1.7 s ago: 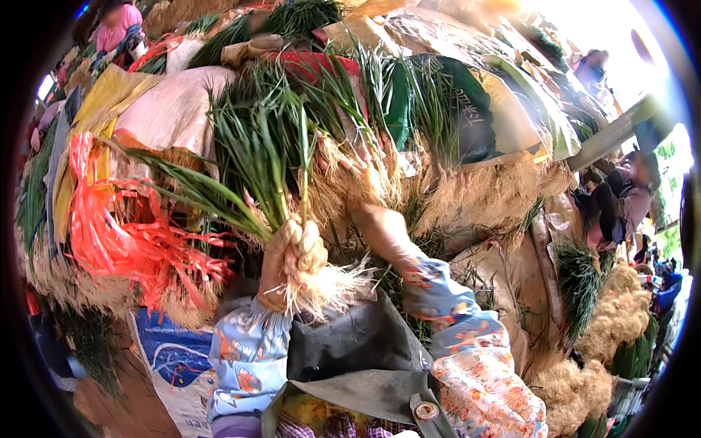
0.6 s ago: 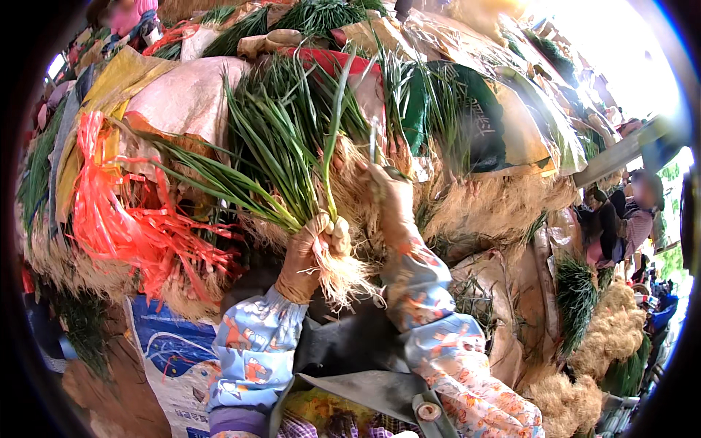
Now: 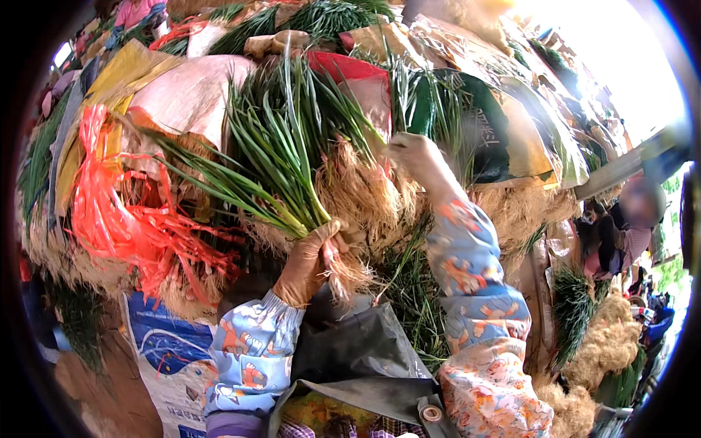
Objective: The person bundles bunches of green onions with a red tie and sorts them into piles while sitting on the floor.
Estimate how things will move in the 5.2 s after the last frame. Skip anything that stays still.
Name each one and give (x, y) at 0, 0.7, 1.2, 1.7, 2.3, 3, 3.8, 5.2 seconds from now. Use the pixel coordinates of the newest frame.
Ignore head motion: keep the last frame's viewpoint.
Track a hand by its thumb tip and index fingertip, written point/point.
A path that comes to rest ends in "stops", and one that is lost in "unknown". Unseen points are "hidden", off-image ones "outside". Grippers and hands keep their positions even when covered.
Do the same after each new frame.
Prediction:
large bunch of green onions: (290, 203) (286, 205) (286, 207) (294, 207) (280, 204) (291, 198) (307, 200) (304, 199)
left hand: (333, 222)/(343, 228) (314, 230)/(333, 227) (333, 229)/(339, 231) (320, 225)/(334, 228) (308, 221)/(316, 201) (323, 222)/(325, 227) (351, 221)/(357, 219) (326, 220)/(354, 203)
right hand: (381, 149)/(385, 153) (370, 236)/(372, 232) (362, 189)/(358, 184) (351, 188)/(340, 195) (379, 253)/(377, 254) (334, 190)/(340, 192) (399, 137)/(405, 141) (412, 148)/(419, 148)

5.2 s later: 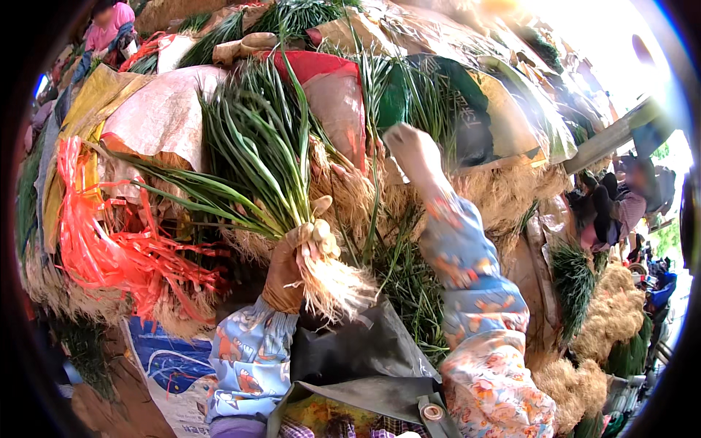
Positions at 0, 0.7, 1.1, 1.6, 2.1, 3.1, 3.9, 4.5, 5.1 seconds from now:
large bunch of green onions: (276, 206) (280, 208) (276, 208) (271, 213) (275, 213) (292, 218) (267, 212) (254, 222) (258, 224)
left hand: (300, 227)/(329, 204) (320, 232)/(332, 232) (319, 222)/(329, 229) (316, 229)/(327, 235) (326, 235)/(331, 243) (335, 243)/(342, 243) (292, 242)/(302, 253) (286, 248)/(294, 252) (294, 252)/(305, 256)
right hand: (386, 139)/(394, 138) (340, 194)/(322, 200) (325, 198)/(328, 208) (405, 233)/(409, 236) (325, 210)/(332, 200) (369, 201)/(363, 201) (353, 272)/(345, 273) (321, 164)/(315, 175) (330, 172)/(317, 171)

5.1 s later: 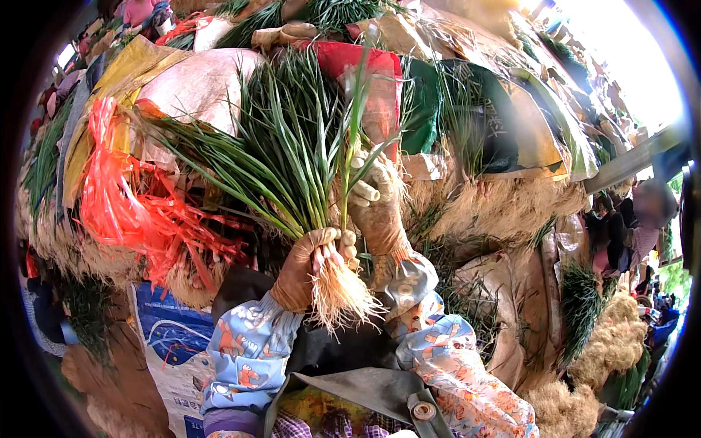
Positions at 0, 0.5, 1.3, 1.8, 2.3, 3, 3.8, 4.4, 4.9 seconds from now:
large bunch of green onions: (298, 199) (218, 220) (248, 199) (269, 194) (269, 192) (279, 205) (244, 243) (253, 227) (272, 207)
small handful of green onions: hidden hidden (377, 81) (398, 119) stops
left hand: (328, 230)/(339, 236) (220, 278)/(238, 244) (284, 227)/(299, 215) (295, 220)/(323, 200) (307, 216)/(323, 212) (322, 232)/(328, 245) (272, 271)/(279, 257) (286, 264)/(305, 243) (310, 250)/(327, 219)
right hand: (371, 161)/(359, 158) (438, 166)/(425, 174) (406, 99)/(401, 94) (459, 137)/(469, 128) (425, 130)/(430, 134) (326, 204)/(322, 211) (360, 175)/(352, 176) (373, 205)/(369, 204) (434, 146)/(445, 145)

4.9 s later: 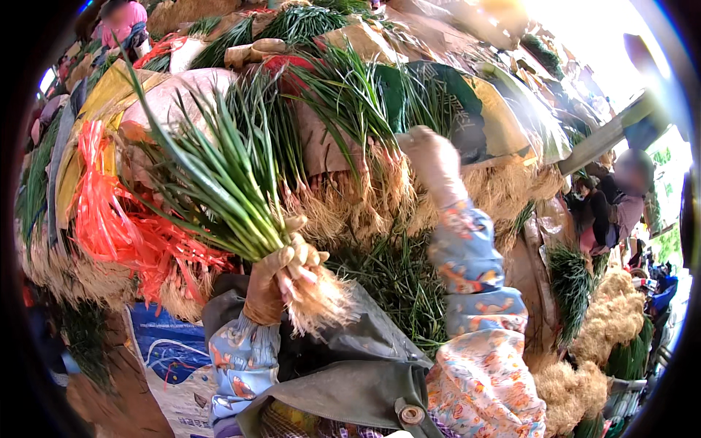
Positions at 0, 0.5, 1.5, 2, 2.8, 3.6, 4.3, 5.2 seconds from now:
large bunch of green onions: (250, 214) (268, 204) (261, 214) (265, 217) (261, 213) (267, 215) (260, 216) (273, 210)
left hand: (288, 249)/(302, 220) (311, 234)/(317, 239) (289, 243)/(309, 239) (303, 245)/(311, 249) (290, 247)/(309, 240) (316, 244)/(325, 252) (290, 252)/(300, 247) (315, 241)/(322, 241)
right hand: (400, 143)/(411, 142) (315, 210)/(327, 216) (370, 221)/(374, 218) (329, 208)/(335, 210) (380, 226)/(378, 218) (318, 220)/(324, 213) (340, 211)/(345, 212) (327, 212)/(322, 210)

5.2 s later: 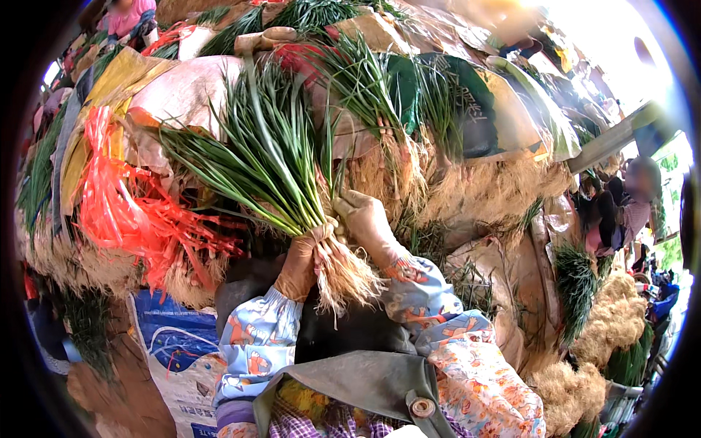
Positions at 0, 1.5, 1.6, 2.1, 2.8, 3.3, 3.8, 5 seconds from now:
large bunch of green onions: (287, 195) (292, 195) (295, 197) (278, 209) (255, 220) (267, 215) (279, 211) (267, 216)
small handful of green onions: (375, 109) (367, 130) stops
left hand: (328, 228)/(336, 228) (334, 222)/(342, 225) (337, 220)/(341, 232) (305, 233)/(319, 231) (281, 249)/(300, 246) (284, 241)/(303, 222) (323, 245)/(328, 232) (294, 250)/(310, 232)
right hand: (341, 200)/(336, 197) (349, 179)/(355, 182) (347, 183)/(354, 186) (355, 175)/(357, 183) (315, 197)/(303, 193) (407, 221)/(411, 216) (363, 178)/(370, 180) (368, 218)/(370, 223)

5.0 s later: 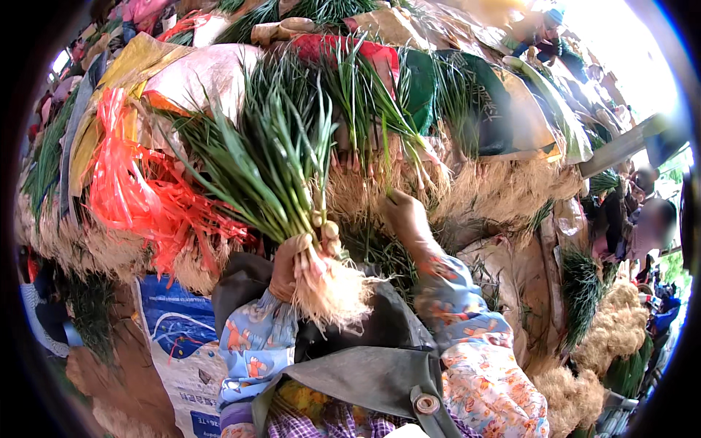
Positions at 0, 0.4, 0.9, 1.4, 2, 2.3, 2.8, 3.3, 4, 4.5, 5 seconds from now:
large bunch of green onions: (283, 203) (296, 195) (299, 192) (283, 199) (293, 198) (288, 202) (289, 203) (286, 202) (295, 192) (296, 191) (303, 184)
small handful of green onions: (386, 118) (386, 118) (386, 118) (386, 118) (386, 118) (386, 118) (386, 118) (386, 118) (386, 118) (386, 118) (405, 123)
left hand: (308, 237)/(324, 220) (318, 235)/(338, 208) (334, 226)/(343, 218) (314, 225)/(332, 215) (319, 228)/(335, 232) (298, 235)/(318, 231) (307, 237)/(331, 233) (309, 238)/(332, 217) (332, 222)/(341, 211) (326, 222)/(332, 235) (322, 221)/(344, 213)
right hand: (381, 210)/(383, 215) (353, 153)/(372, 152) (361, 168)/(354, 176) (373, 173)/(370, 173) (336, 196)/(340, 194) (373, 231)/(377, 230) (363, 242)/(366, 235) (353, 178)/(357, 181) (383, 150)/(388, 146) (342, 189)/(350, 189) (414, 150)/(423, 147)

